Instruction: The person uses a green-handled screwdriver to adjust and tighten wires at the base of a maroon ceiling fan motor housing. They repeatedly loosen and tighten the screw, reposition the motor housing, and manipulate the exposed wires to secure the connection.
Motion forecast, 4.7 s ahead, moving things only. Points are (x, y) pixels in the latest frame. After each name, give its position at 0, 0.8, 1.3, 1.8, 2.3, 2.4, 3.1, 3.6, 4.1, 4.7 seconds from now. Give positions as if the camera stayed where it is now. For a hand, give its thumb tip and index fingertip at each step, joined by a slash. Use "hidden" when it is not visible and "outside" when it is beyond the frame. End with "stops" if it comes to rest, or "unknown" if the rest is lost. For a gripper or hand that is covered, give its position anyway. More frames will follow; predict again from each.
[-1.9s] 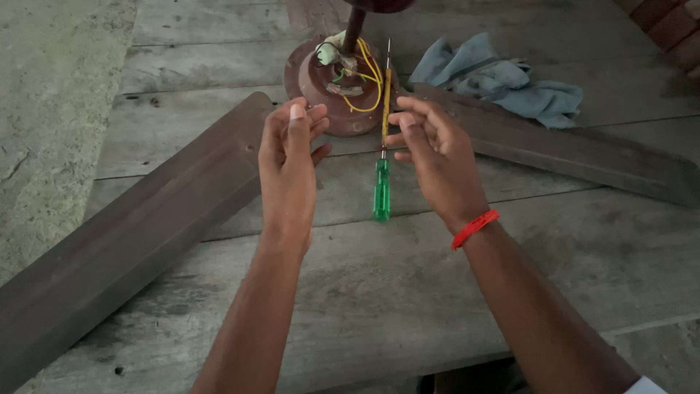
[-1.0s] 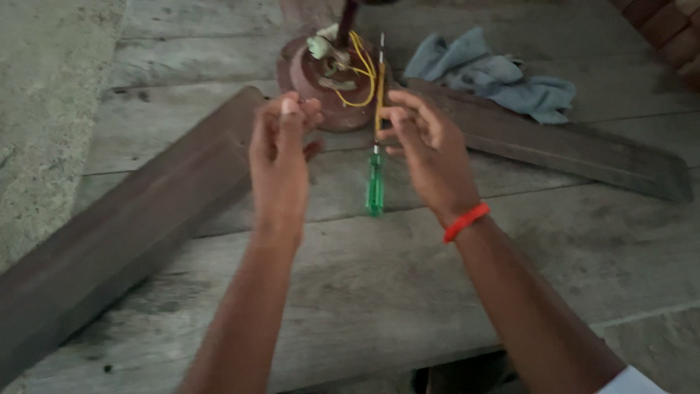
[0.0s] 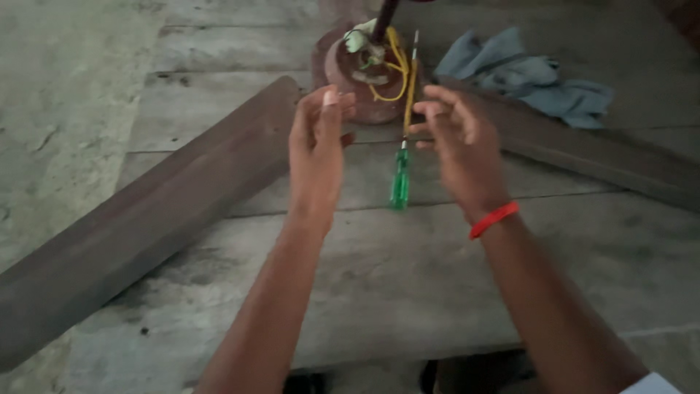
left hand: (329, 101)/(339, 96) (332, 99)/(343, 96) (334, 99)/(332, 87) (348, 116)/(342, 100) (343, 124)/(336, 108) (341, 123)/(333, 106) (343, 95)/(326, 67) (338, 108)/(321, 67) (314, 142)/(302, 80) (315, 140)/(300, 78)
right hand: (431, 108)/(426, 93) (431, 102)/(427, 83) (389, 151)/(407, 120) (386, 163)/(395, 129) (401, 151)/(412, 120) (399, 152)/(410, 125) (403, 111)/(410, 98) (382, 110)/(389, 83) (385, 131)/(389, 90) (386, 125)/(393, 82)

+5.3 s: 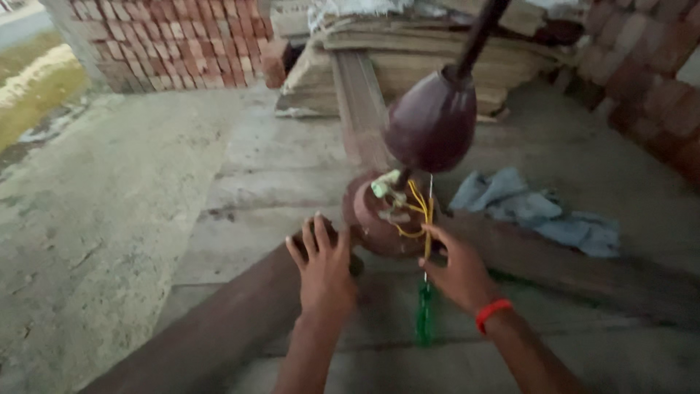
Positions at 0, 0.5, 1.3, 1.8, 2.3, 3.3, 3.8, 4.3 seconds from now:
green-handled screwdriver: (427, 257) (427, 257) (427, 257) (427, 257) (427, 257) (430, 254) (420, 236) (438, 254)
light blue cloth: (532, 212) (532, 212) (544, 205) (550, 185) (606, 155) (582, 197) stops
left hand: (342, 274)/(343, 224) (345, 277)/(350, 226) (359, 276)/(355, 212) (398, 260)/(393, 216) (387, 265)/(395, 227) (351, 272)/(341, 227) (356, 277)/(336, 230) (356, 294)/(339, 243)
right hand: (418, 261)/(421, 223) (426, 265)/(423, 225) (486, 205)/(512, 177) (576, 171)/(578, 162) (673, 114)/(676, 104) (438, 254)/(424, 233) (425, 244)/(417, 217) (381, 267)/(375, 243)

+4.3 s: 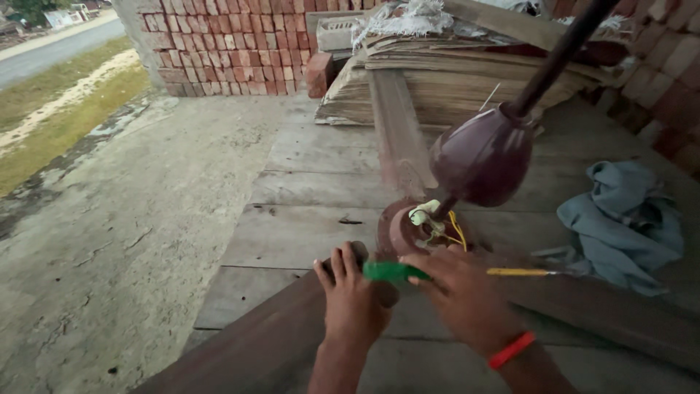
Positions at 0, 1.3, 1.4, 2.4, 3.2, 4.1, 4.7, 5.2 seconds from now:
green-handled screwdriver: (470, 271) (491, 264) (489, 269) (477, 294) (558, 323) stops
maroon fan canopy and downrod: (482, 158) (482, 158) (482, 158) (482, 158) (482, 158) (501, 164) stops
white capacitor with yellow wires: (422, 213) (424, 211) (430, 208) (438, 207) (441, 216) hidden hidden hidden
left hand: (383, 304)/(370, 252) (420, 227)/(418, 203) (424, 228)/(422, 203) (437, 236)/(433, 206) (458, 221)/(432, 187) (516, 187)/(485, 115) (523, 190)/(483, 125) (539, 183)/(487, 126)
right hand: (413, 279)/(408, 255) (480, 283)/(447, 259) (481, 283)/(447, 262) (464, 308)/(449, 305) (460, 217)/(463, 208) (489, 137)/(495, 107) (496, 93)/(493, 116) (497, 100)/(483, 99)

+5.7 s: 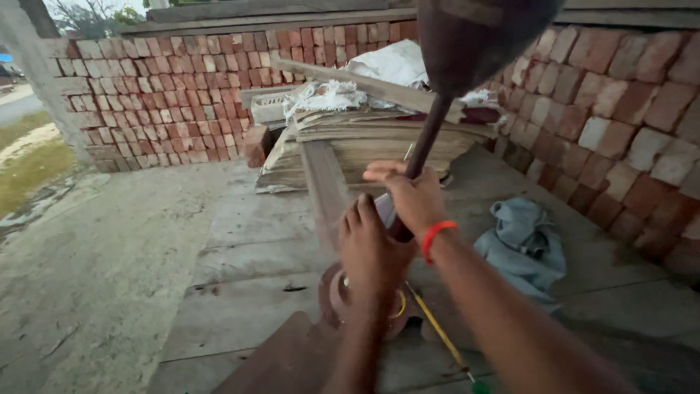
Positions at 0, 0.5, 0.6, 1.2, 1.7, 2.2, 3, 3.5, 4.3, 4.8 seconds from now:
maroon fan canopy and downrod: (392, 218) (387, 225) (390, 224) (386, 226) (391, 228) (388, 226) (388, 238) (384, 239) (383, 239) (383, 231)
left hand: (423, 229)/(369, 193) (412, 245)/(390, 187) (410, 246)/(379, 186) (414, 230)/(408, 200) (412, 224)/(384, 197) (406, 224)/(377, 201) (405, 221)/(401, 211) (400, 228)/(381, 222) (407, 249)/(370, 214) (407, 246)/(374, 208)
right hand: (386, 177)/(370, 169) (378, 186)/(370, 192) (373, 183)/(365, 185) (383, 127)/(400, 160) (387, 129)/(402, 164) (388, 126)/(403, 165) (381, 130)/(394, 156) (387, 132)/(394, 167) (386, 125)/(400, 158) (390, 120)/(396, 155)

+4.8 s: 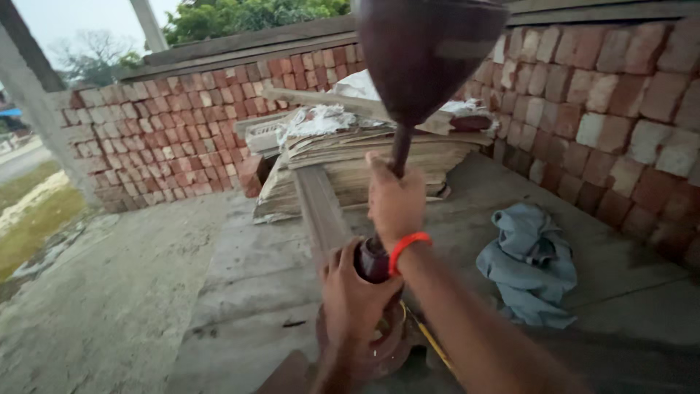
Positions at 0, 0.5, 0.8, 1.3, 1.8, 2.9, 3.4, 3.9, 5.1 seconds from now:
green-handled screwdriver: (437, 349) (437, 349) (437, 349) (437, 349) outside outside outside outside outside
maroon fan canopy and downrod: (372, 266) (368, 264) (373, 263) (371, 250) stops
white capacitor with yellow wires: (356, 325) (356, 325) (356, 325) (359, 320) (362, 316) (355, 306) stops
left hand: (400, 279)/(364, 241) (398, 274)/(360, 238) (396, 287)/(361, 231) (400, 261)/(353, 221) (394, 339)/(346, 302) (398, 350)/(402, 345) (391, 353)/(388, 344) (391, 387)/(390, 349) (375, 379)/(384, 350)
right hand: (367, 155)/(376, 189) (370, 153)/(372, 190) (364, 161)/(379, 193) (360, 164)/(370, 203) (426, 320)/(435, 301) outside outside/(411, 393) outside/(406, 393) (403, 380)/(398, 393)

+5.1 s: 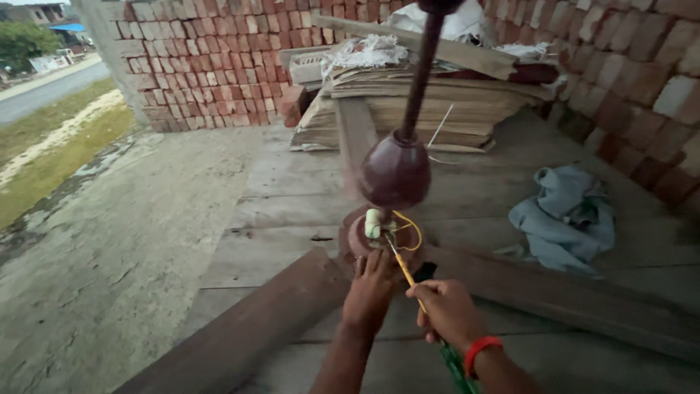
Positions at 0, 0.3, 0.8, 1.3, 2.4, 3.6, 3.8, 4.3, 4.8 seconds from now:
green-handled screwdriver: (424, 310) (408, 316) (401, 323) (400, 317) (391, 334) (403, 344) stops
left hand: (387, 288)/(398, 266) (382, 273)/(388, 267) (391, 301)/(402, 309) (391, 300)/(403, 302) (388, 333)/(408, 349) (394, 347)/(407, 366) (398, 351)/(408, 366) (395, 342)/(410, 357) (390, 328)/(405, 346)
right hand: (413, 287)/(406, 299) (404, 292)/(396, 307) (399, 296)/(396, 304) (398, 296)/(394, 305) (391, 286)/(391, 304) (391, 307)/(382, 318) (392, 309)/(379, 317) (387, 301)/(380, 318) (398, 296)/(385, 311)

